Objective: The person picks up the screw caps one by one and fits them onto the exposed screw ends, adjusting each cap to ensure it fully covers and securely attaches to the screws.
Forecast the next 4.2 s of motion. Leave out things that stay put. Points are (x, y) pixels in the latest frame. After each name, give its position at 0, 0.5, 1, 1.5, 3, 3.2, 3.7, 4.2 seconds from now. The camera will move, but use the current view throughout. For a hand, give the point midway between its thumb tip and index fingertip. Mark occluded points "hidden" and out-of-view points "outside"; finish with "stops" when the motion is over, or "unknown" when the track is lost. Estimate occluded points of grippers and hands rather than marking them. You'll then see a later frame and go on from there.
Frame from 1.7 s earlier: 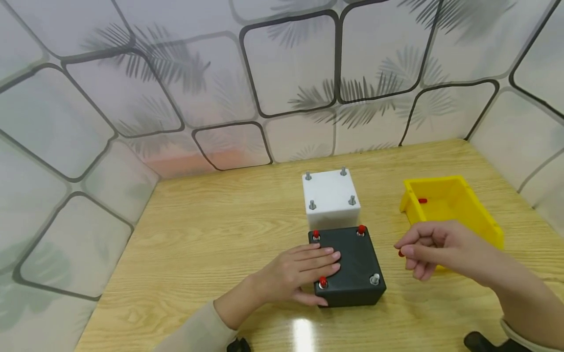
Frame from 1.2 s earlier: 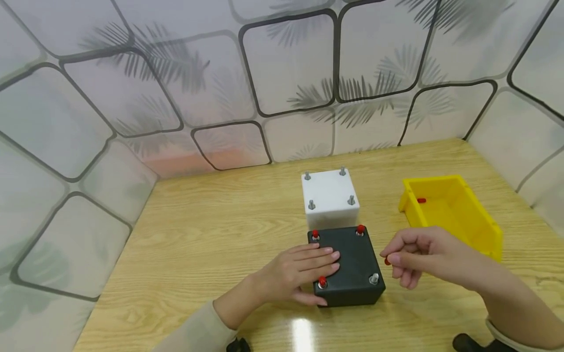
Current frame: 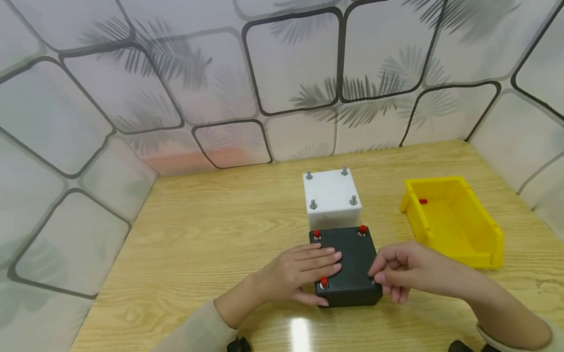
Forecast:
right hand: (374, 278) (375, 279) (378, 280) (384, 271) (421, 230) (424, 225) (429, 215) (433, 207)

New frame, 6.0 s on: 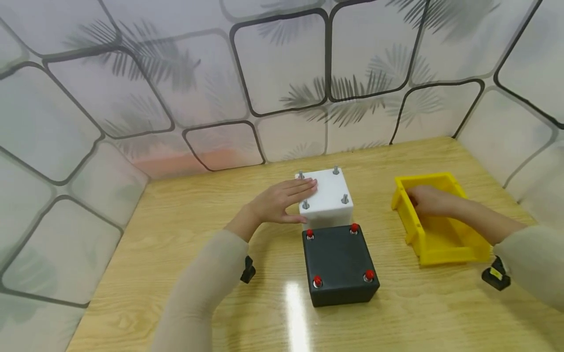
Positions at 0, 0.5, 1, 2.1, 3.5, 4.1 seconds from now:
red screw cap: hidden hidden hidden hidden (413, 198) (402, 205)

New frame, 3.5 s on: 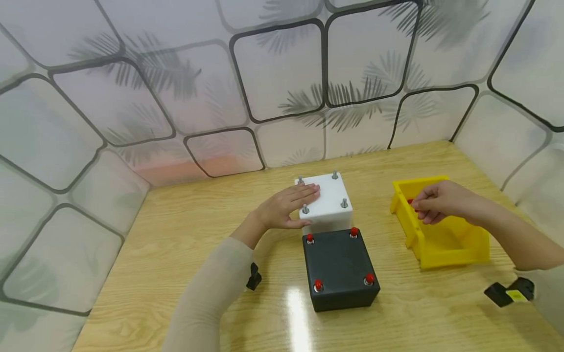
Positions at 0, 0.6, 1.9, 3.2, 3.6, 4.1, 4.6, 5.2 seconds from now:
red screw cap: (410, 200) (399, 207) (363, 198) (331, 193) (317, 196) (304, 198) (302, 202) (303, 205)
right hand: (412, 208) (395, 206) (362, 197) (332, 191) (319, 193) (306, 197) (302, 200) (302, 204)

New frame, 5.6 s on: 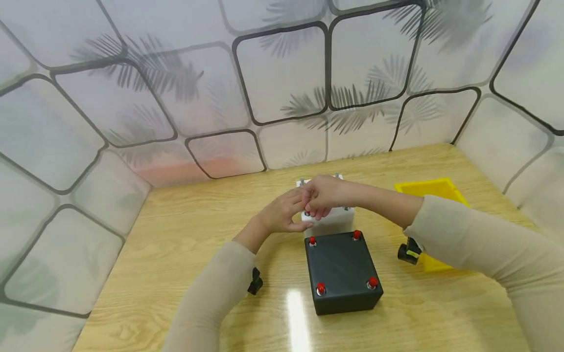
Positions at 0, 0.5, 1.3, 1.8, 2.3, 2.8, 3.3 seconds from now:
right hand: (308, 208) (309, 204) (333, 191) (349, 189) (365, 188) (382, 186) (395, 183)

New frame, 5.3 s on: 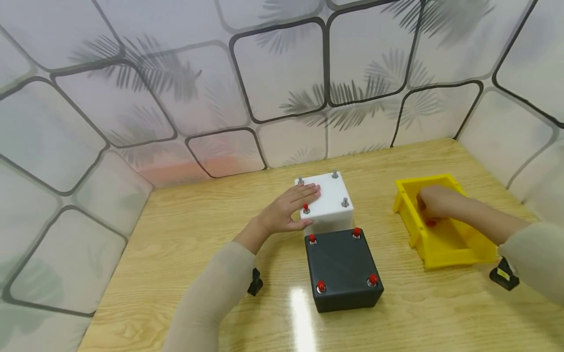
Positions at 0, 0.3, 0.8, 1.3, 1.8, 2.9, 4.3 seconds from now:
red screw cap: hidden (442, 238) hidden hidden hidden hidden (431, 183)

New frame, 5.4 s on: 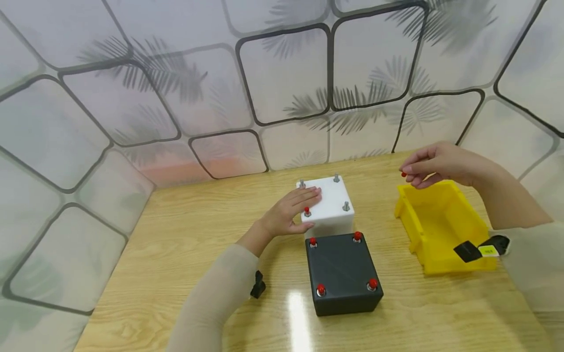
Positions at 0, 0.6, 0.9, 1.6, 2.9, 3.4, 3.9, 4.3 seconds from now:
red screw cap: (404, 174) (390, 167) (378, 168) (348, 175) (303, 178) (303, 177) (302, 181) hidden
right hand: (402, 172) (389, 166) (377, 166) (348, 174) (302, 176) (301, 175) (300, 179) (300, 182)

